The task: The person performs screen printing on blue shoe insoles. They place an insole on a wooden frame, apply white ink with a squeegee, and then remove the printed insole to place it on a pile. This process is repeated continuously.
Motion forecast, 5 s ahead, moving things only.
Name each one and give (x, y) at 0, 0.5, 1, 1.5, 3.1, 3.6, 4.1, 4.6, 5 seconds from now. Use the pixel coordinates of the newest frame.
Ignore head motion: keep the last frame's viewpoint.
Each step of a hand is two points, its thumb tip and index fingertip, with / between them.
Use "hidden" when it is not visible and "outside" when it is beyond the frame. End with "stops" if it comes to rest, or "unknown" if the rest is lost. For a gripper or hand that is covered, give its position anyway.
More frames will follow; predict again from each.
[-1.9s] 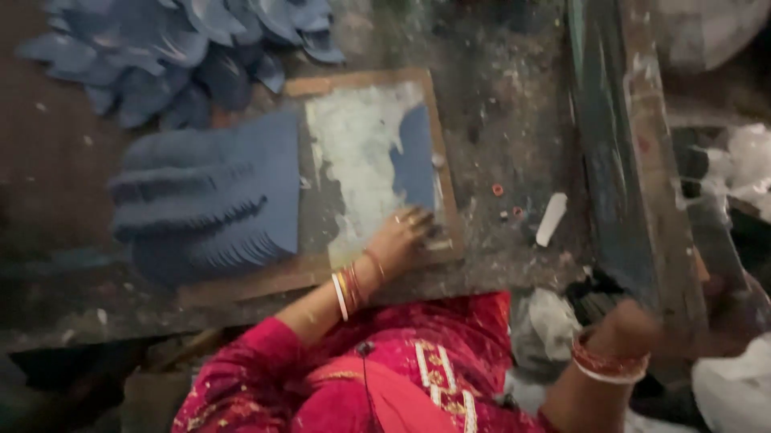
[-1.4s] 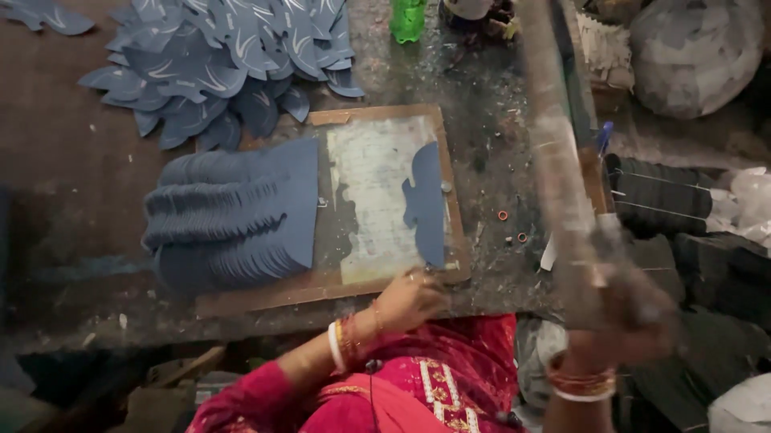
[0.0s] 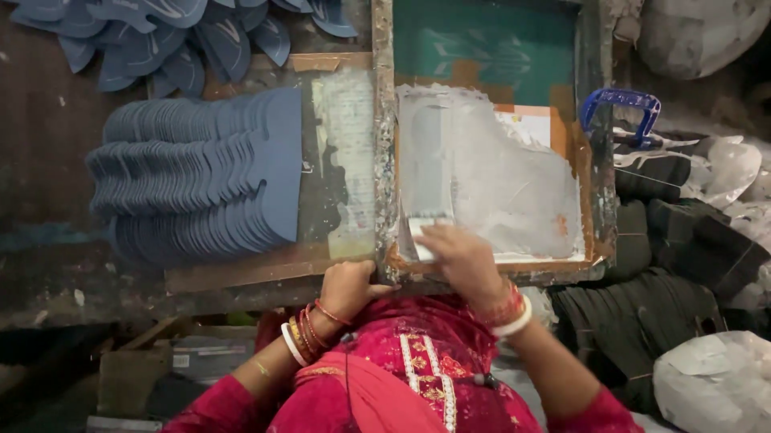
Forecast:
wooden screen printing frame: (494, 126) (533, 138) (623, 121) (618, 136) hidden hidden hidden (500, 139) (492, 142)
small flat squeegee: (430, 236) (538, 243) (693, 251) (686, 259) hidden hidden hidden (528, 225) (442, 230)
blue insole piece: hidden hidden hidden hidden (377, 151) (414, 161) (418, 171) hidden hidden
left hand: (396, 289)/(365, 281) (443, 326)/(458, 296) (379, 155)/(384, 138) (387, 177)/(384, 162) (390, 227)/(392, 214) (417, 240)/(429, 227) (421, 265)/(435, 251) (397, 293)/(368, 282) (394, 291)/(365, 285)
right hand: (437, 245)/(419, 232) (540, 281)/(546, 270) (670, 312)/(708, 311) (671, 314)/(700, 311) unknown

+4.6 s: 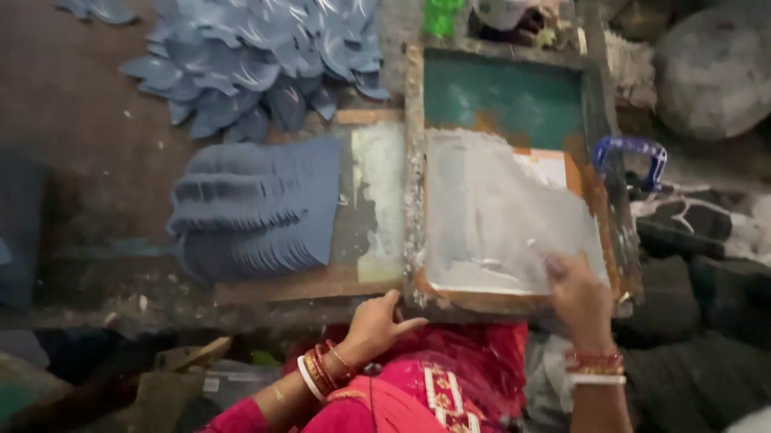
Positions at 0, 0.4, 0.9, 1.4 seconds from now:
small flat squeegee: (548, 259) (464, 260) (454, 202) (496, 293)
left hand: (423, 320)/(396, 310) (421, 321)/(394, 314) (421, 330)/(393, 321) (438, 334)/(433, 318)
right hand: (546, 273)/(545, 258) (464, 259)/(462, 248) (460, 221)/(445, 205) (504, 310)/(501, 295)

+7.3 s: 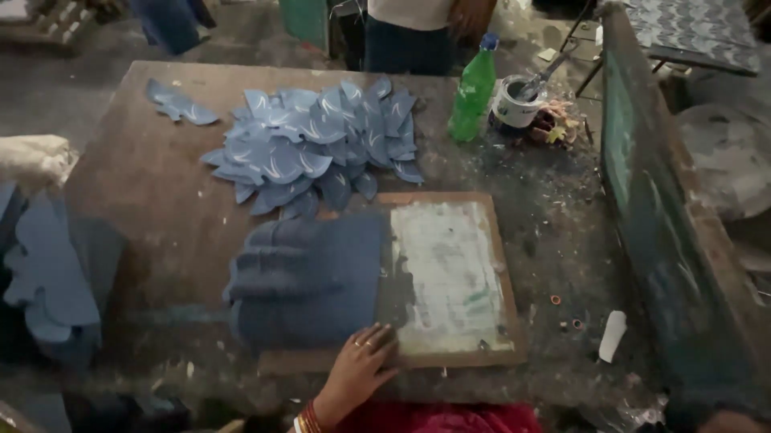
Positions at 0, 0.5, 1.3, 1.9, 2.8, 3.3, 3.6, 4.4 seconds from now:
wooden screen printing frame: hidden hidden (655, 232) (673, 260) (568, 263) (560, 268) (562, 270) (578, 258)
small flat squeegee: hidden hidden hidden (767, 344) (551, 333) (509, 307) (496, 237) (578, 347)
blue insole piece: hidden hidden (383, 272) (481, 223) hidden hidden hidden (494, 274)
left hand: (397, 368)/(393, 340) (381, 345)/(383, 332) (383, 333)/(379, 328) (480, 286)/(487, 279) (476, 381)/(472, 365) (476, 399)/(446, 390) (476, 403)/(449, 389) (529, 413)/(522, 384)

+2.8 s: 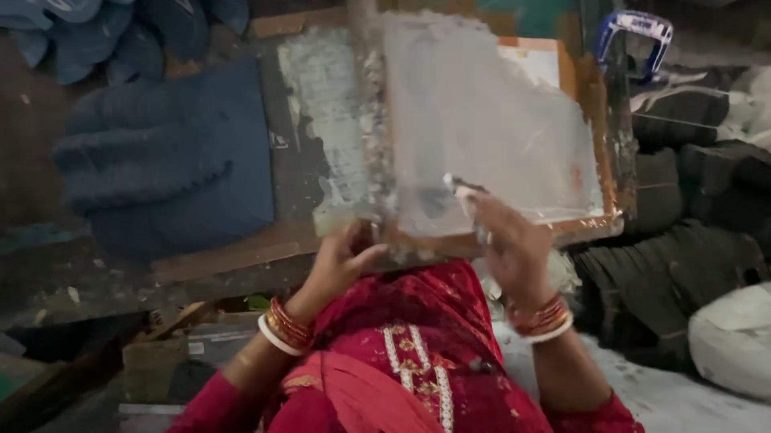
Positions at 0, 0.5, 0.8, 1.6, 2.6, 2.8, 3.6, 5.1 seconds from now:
wooden screen printing frame: (494, 90) (487, 95) (491, 96) (502, 86) (619, 62) (633, 88) (627, 86) (470, 94)
small flat squeegee: (465, 191) (420, 161) (403, 60) (492, 210) hidden hidden (707, 183) (583, 183)
blue insole piece: hidden hidden hidden hidden hidden (252, 137) (380, 49) hidden
left hand: (385, 253)/(384, 231) (392, 262)/(360, 259) (391, 267)/(364, 257) (430, 295)/(428, 259) (222, 141)/(221, 127) (282, 232)/(280, 195) (410, 130)/(418, 115) (384, 266)/(374, 249)
right hand: (496, 222)/(485, 203) (431, 165)/(413, 153) (411, 81)/(397, 60) (509, 243)/(515, 230) (629, 296)/(647, 302) (617, 289)/(635, 295) (698, 244)/(738, 236) (578, 181)/(591, 177)

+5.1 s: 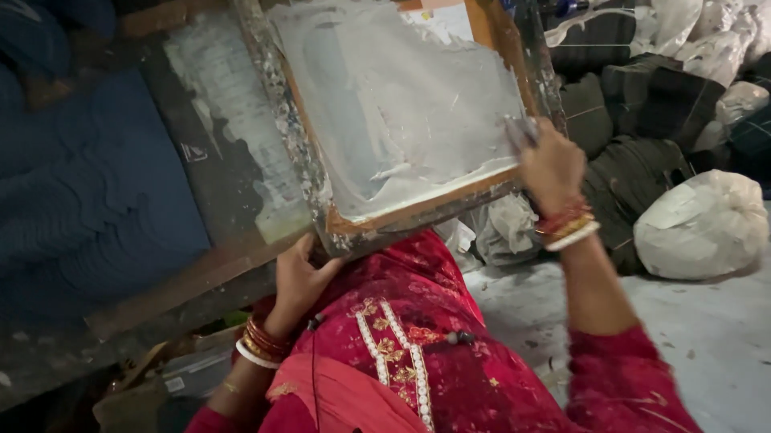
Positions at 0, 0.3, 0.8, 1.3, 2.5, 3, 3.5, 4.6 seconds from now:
wooden screen printing frame: (392, 66) (404, 62) (414, 72) (401, 57) hidden outside outside (409, 43)
small flat squeegee: (520, 135) (410, 167) (311, 30) (380, 207) hidden hidden hidden (411, 182)
blue insole piece: hidden hidden hidden hidden hidden (117, 182) (188, 144) (309, 116)
left hand: (344, 256)/(331, 242) (346, 251)/(329, 236) (350, 251)/(319, 257) (351, 245)/(321, 250) (55, 31)/(28, 26) (201, 260)/(191, 233) (290, 202)/(284, 193) (348, 241)/(360, 233)
right hand: (515, 134)/(527, 127) (410, 170)/(415, 169) (318, 45)/(301, 26) (397, 206)/(374, 205) unknown

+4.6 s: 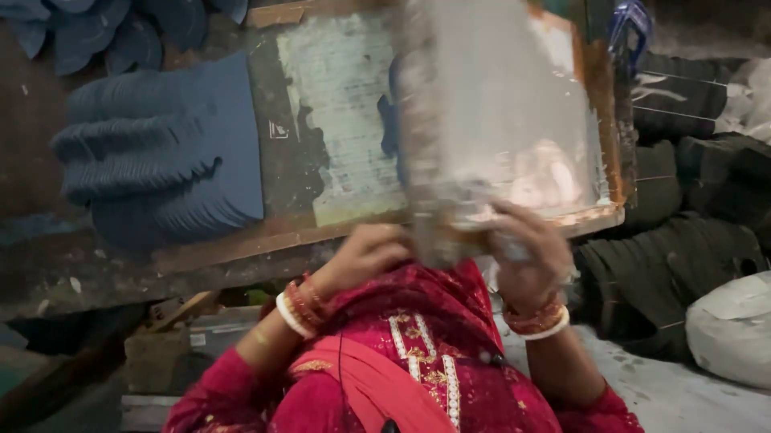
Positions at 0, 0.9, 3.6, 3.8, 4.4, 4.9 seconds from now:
wooden screen printing frame: (512, 78) (495, 81) hidden hidden (654, 88) (516, 74)
small flat squeegee: (479, 207) (410, 51) hidden hidden hidden (508, 197)
blue insole piece: hidden (245, 129) (241, 128) (317, 122) (398, 111) (406, 119)
left hand: (400, 248)/(411, 242) (394, 247)/(365, 244) (250, 188)/(245, 188) (335, 197)/(333, 189) (403, 206)/(420, 176) (416, 241)/(423, 227)
right hand: (517, 226)/(523, 215) (413, 69)/(402, 49) unknown

